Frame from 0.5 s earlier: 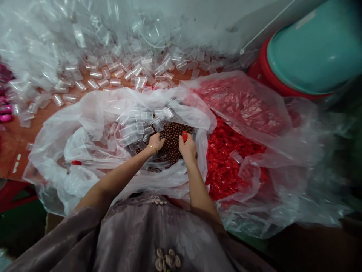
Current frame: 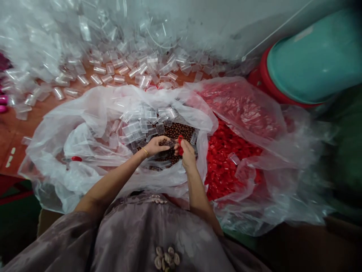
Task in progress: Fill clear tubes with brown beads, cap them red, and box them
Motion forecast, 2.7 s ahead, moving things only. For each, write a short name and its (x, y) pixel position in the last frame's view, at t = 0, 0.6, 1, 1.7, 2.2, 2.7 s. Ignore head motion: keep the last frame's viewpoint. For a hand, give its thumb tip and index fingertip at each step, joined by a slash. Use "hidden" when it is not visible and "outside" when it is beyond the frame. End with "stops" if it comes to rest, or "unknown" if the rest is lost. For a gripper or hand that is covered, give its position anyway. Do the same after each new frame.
clear plastic tube: (170, 144) (168, 147) (170, 145) (169, 146) (170, 149) (174, 156)
red cap: (180, 141) (181, 144) (183, 145) (179, 141) (176, 146) (179, 152)
left hand: (171, 149)/(171, 142) (173, 154)/(173, 149) (175, 152)/(175, 146) (177, 150)/(176, 147) (179, 155)/(174, 151) (178, 163)/(177, 159)
right hand: (182, 140)/(176, 140) (182, 147)/(184, 147) (179, 148)/(179, 148) (182, 147)/(181, 143) (181, 154)/(178, 143) (182, 160)/(179, 149)

